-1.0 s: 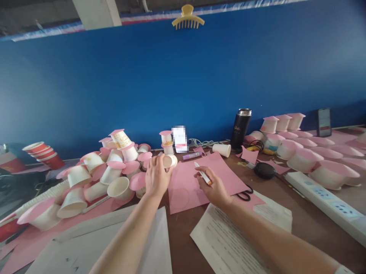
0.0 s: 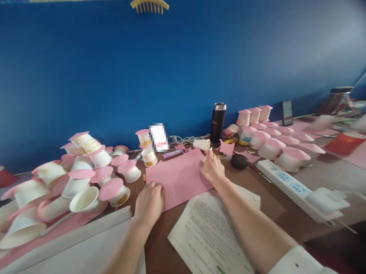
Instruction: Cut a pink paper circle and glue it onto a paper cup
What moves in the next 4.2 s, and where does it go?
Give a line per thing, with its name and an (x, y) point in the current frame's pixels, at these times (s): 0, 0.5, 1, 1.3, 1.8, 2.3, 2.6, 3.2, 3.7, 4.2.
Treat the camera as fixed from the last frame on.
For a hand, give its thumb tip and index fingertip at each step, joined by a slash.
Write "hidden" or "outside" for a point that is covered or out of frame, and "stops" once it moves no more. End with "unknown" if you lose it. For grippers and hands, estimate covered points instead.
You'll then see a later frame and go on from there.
white marker pen with orange end: (208, 155) (209, 156) (211, 150) (197, 154) (176, 170) (174, 174) (174, 176) (173, 177) (169, 174) (189, 160)
orange marker cap: (145, 177) (145, 177) (148, 178) (151, 178) (155, 178) (161, 180) (162, 180) (164, 182) (161, 178) (183, 153)
pink paper sheet with a traced circle: (178, 178) (180, 176) (181, 174) (178, 181) (174, 185) (174, 185) (174, 185) (174, 185) (174, 185) (180, 182)
left hand: (163, 189)/(163, 191) (161, 190)/(163, 191) (143, 180)/(147, 178) (141, 182)/(146, 180) (154, 181)/(158, 178) (160, 182)/(164, 179) (162, 183)/(164, 182) (162, 184)/(164, 184) (157, 182)/(161, 175) (155, 188)/(148, 184)
right hand: (203, 161)/(205, 154) (206, 160)/(206, 149) (209, 154)/(210, 143) (196, 153)/(196, 147) (176, 169)/(177, 176) (173, 175)/(172, 178) (170, 177)/(169, 178) (170, 177)/(169, 181) (180, 165)/(182, 170) (195, 157)/(196, 153)

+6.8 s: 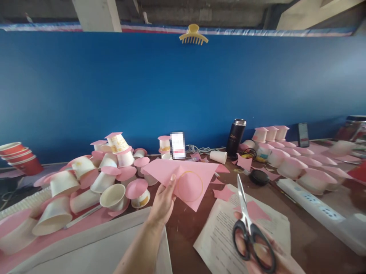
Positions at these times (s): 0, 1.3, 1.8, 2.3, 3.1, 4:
pink paper sheet with a traced circle: (184, 177) (193, 184) stops
black-handled scissors: hidden (215, 226) (216, 225) (216, 227) (218, 232) (218, 235)
left hand: (176, 180)/(178, 174) (179, 188)/(178, 179) (181, 187)/(181, 180) stops

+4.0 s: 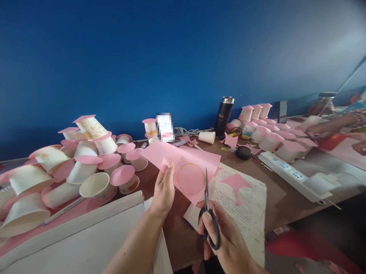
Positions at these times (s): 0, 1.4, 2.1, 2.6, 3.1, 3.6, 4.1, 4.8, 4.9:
pink paper sheet with a traced circle: (183, 165) hidden (189, 166) (191, 167) (191, 168) (194, 169) (197, 170) (199, 172) (200, 173)
black-handled scissors: (207, 208) (208, 212) (209, 212) (210, 212) (211, 213) (212, 216) (212, 217) (213, 220) (213, 221)
right hand: (204, 212)/(198, 209) (205, 218)/(199, 212) (206, 217)/(200, 212) (207, 217)/(202, 212) (207, 221)/(203, 213) (209, 223)/(204, 216) (208, 225)/(204, 219) (208, 229)/(204, 219) (208, 229)/(204, 220)

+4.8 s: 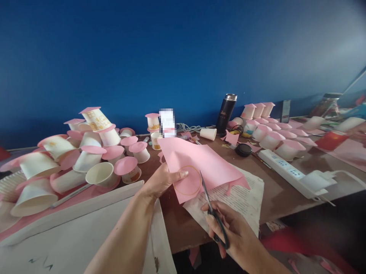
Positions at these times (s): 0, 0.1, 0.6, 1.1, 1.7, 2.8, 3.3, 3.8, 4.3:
pink paper sheet with a traced circle: (199, 164) (201, 165) (204, 169) (204, 170) (207, 171) (209, 172) (214, 168) (216, 171) (217, 170)
black-handled scissors: (210, 209) (211, 209) (211, 206) (212, 207) (212, 211) (213, 212) (207, 202) (212, 204) (209, 195)
left hand: (189, 172)/(190, 157) (190, 174)/(191, 159) (191, 176)/(193, 167) (191, 177)/(194, 167) (190, 178)/(193, 167) (190, 178)/(193, 169) (192, 173)/(192, 166) (193, 175)/(190, 169) (194, 176)/(193, 168)
right hand: (206, 215)/(203, 209) (206, 216)/(202, 209) (208, 212)/(203, 208) (208, 213)/(204, 208) (211, 219)/(204, 212) (210, 220)/(205, 213) (203, 205)/(198, 202) (207, 205)/(206, 200) (206, 198)/(204, 204)

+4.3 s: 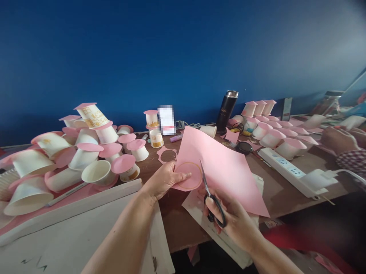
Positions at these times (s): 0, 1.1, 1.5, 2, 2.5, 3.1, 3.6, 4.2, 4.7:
pink paper sheet with a traced circle: (217, 169) (220, 166) (223, 165) (221, 164) (223, 164) (220, 161) (217, 160) (222, 160) (225, 161)
black-handled scissors: (208, 194) (210, 195) (210, 196) (211, 197) (211, 199) (206, 186) (202, 185) (206, 186) (207, 188)
left hand: (193, 174)/(193, 166) (192, 175)/(192, 166) (191, 174)/(193, 166) (190, 174)/(192, 166) (189, 173)/(192, 165) (185, 158)/(190, 156) (191, 163)/(190, 156) (192, 166)/(191, 160) (193, 166)/(195, 160)
right hand: (205, 198)/(203, 203) (206, 199)/(202, 201) (207, 201)/(203, 202) (207, 202)/(205, 206) (208, 203)/(204, 203) (202, 189)/(198, 188) (197, 189)/(193, 184) (201, 190)/(198, 187) (203, 192)/(200, 192)

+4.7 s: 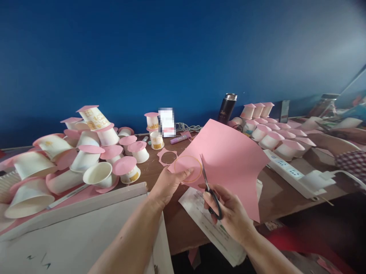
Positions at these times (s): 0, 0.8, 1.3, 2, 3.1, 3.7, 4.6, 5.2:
pink paper sheet with a traced circle: (225, 163) (225, 164) (221, 168) (223, 168) (222, 169) (221, 170) (221, 169) (221, 172)
right hand: (205, 193)/(201, 194) (207, 196)/(201, 190) (207, 195)/(201, 191) (208, 196)/(202, 191) (209, 196)/(203, 192) (210, 198)/(204, 193) (204, 195)/(197, 188) (203, 194)/(198, 187)

